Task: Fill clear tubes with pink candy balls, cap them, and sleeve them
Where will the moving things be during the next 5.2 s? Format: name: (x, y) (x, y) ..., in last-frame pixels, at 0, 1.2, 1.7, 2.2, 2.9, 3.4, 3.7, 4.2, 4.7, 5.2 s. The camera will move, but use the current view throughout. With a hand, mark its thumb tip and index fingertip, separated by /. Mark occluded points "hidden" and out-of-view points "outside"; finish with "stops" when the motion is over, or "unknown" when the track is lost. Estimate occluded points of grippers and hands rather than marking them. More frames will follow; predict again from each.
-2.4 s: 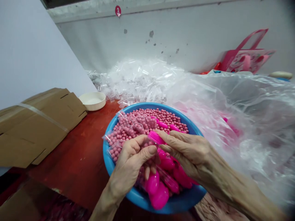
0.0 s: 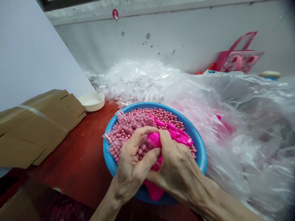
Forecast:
clear tube of pink candy balls: (144, 150) (140, 169) (135, 162) hidden hidden hidden hidden hidden hidden hidden
bright pink flip cap: (153, 140) (141, 159) (137, 169) stops
clear tube of pink candy balls: hidden (125, 145) (127, 140) (143, 138) (144, 140) (147, 143) (146, 145) (144, 146) (145, 144) (144, 141)
bright pink flip cap: hidden (180, 138) (175, 134) (172, 132) (177, 130) (162, 133) (154, 138) (149, 139) (151, 136) (150, 132)
left hand: (162, 149)/(159, 131) (120, 145)/(121, 139) (127, 140)/(128, 138) (148, 138)/(149, 137) (152, 141)/(152, 138) (153, 144)/(155, 140) (153, 146)/(159, 146) (153, 148)/(158, 148) (153, 146)/(154, 140) (152, 144)/(154, 138)

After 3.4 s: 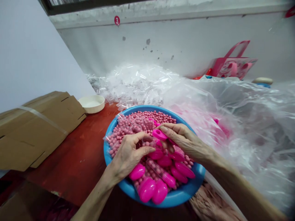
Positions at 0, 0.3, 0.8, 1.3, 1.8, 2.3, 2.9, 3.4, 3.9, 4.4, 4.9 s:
bright pink flip cap: (162, 136) (154, 141) (149, 141) (152, 139) (150, 135) (150, 139) (147, 135) (144, 133) (151, 136) (146, 136) (144, 133)
left hand: (154, 147)/(156, 143) (153, 149)/(159, 149) (153, 151)/(158, 151) (153, 148)/(155, 143) (153, 147)/(154, 141) (151, 147)/(151, 153) (154, 143)/(151, 148) (151, 141)/(152, 142) (154, 143)/(152, 134) (146, 141)/(149, 127) (147, 138)/(146, 124)
right hand: (159, 128)/(163, 140) (156, 134)/(161, 146) (149, 131)/(157, 145) (152, 130)/(158, 143) (155, 139)/(145, 137) (155, 139)/(146, 140) (143, 148)/(148, 142) (142, 147)/(146, 139) (157, 148)/(147, 132) (146, 145)/(142, 140) (138, 149)/(140, 132)

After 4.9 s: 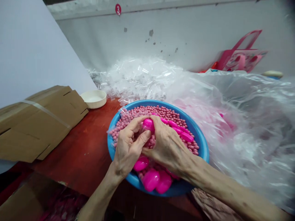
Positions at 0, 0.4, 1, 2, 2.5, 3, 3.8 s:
clear tube of pink candy balls: (148, 141) (146, 144) (149, 153) (147, 148) stops
bright pink flip cap: (148, 126) (146, 128) (150, 144) (149, 154) stops
clear tube of pink candy balls: hidden hidden (120, 142) (139, 134) (145, 136) (146, 137) (143, 139)
bright pink flip cap: (185, 136) (185, 136) (185, 136) (176, 130) (170, 124) (165, 123) (146, 129)
left hand: (151, 130)/(151, 117) (151, 131)/(155, 123) (117, 135)/(117, 126) (145, 137)/(144, 127) (146, 140)/(150, 126) (150, 142)/(150, 136) (148, 139)/(150, 135)
right hand: (141, 141)/(144, 125) (138, 141)/(147, 128) (152, 141)/(151, 147) (184, 136)/(175, 134) (170, 123)/(172, 130) (161, 117)/(159, 118) (151, 131)/(148, 131)

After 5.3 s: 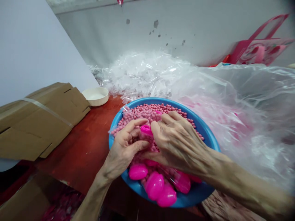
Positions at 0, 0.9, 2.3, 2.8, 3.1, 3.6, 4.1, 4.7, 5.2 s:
clear tube of pink candy balls: (147, 141) (148, 142) (142, 143) (138, 146) (136, 145) (136, 157) (138, 148) (138, 148) hidden
bright pink flip cap: (147, 130) (150, 129) (139, 127) (136, 130) (135, 130) (136, 147) (138, 156) stops
clear tube of pink candy balls: hidden hidden hidden hidden hidden hidden (118, 134) (130, 132) (150, 130)
left hand: (150, 142)/(148, 122) (150, 140)/(147, 118) (147, 135)/(143, 118) (146, 138)/(142, 128) (144, 136)/(139, 127) (127, 145)/(130, 124) (118, 137)/(115, 131) (132, 134)/(126, 121) (155, 133)/(156, 129)
right hand: (144, 146)/(155, 137) (159, 125)/(163, 128) unknown

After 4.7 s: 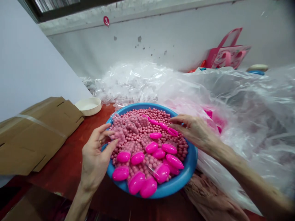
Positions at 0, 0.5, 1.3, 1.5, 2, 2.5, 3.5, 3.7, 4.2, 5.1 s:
clear tube of pink candy balls: (116, 136) (135, 133) (140, 136) (140, 135) (141, 135) (140, 135) (140, 137) (140, 139) (136, 136) (139, 139)
bright pink flip cap: (172, 131) (169, 130) (164, 127) (161, 123) (150, 122) (138, 124) (140, 127) (141, 130) (136, 125) (139, 126)
left hand: (118, 137)/(113, 127) (140, 134)/(140, 131) (142, 137)/(142, 135) (141, 134)/(141, 132) (143, 138)/(142, 133) (141, 136)/(144, 127) (140, 137)/(141, 134) (141, 139)/(141, 136) (139, 131)/(138, 122) (140, 132)/(138, 119)
right hand: (170, 123)/(166, 125) (154, 136)/(153, 138) (156, 120)/(156, 124) (156, 118)/(154, 120) (150, 108)/(152, 108) (147, 120)/(143, 118) (146, 128)/(146, 139) (149, 132)/(146, 142) (127, 140)/(137, 126) (143, 117)/(145, 116)

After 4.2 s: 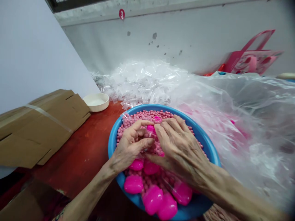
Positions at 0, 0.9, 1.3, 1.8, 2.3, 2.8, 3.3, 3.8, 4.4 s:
clear tube of pink candy balls: (151, 142) (154, 147) (148, 144) (148, 146) (147, 144) (142, 147) (131, 160) stops
bright pink flip cap: (152, 130) (157, 132) (149, 128) (149, 131) (148, 128) (142, 133) (134, 168) stops
left hand: (159, 139)/(155, 127) (158, 140)/(155, 123) (154, 137)/(151, 120) (154, 138)/(151, 127) (149, 132)/(149, 119) (143, 138)/(143, 130) (126, 171)/(137, 163) (123, 137)/(124, 130) (126, 136)/(125, 134)
right hand: (142, 146)/(153, 131) (165, 123)/(167, 122) (151, 143)/(147, 126) (147, 143)/(145, 134) unknown

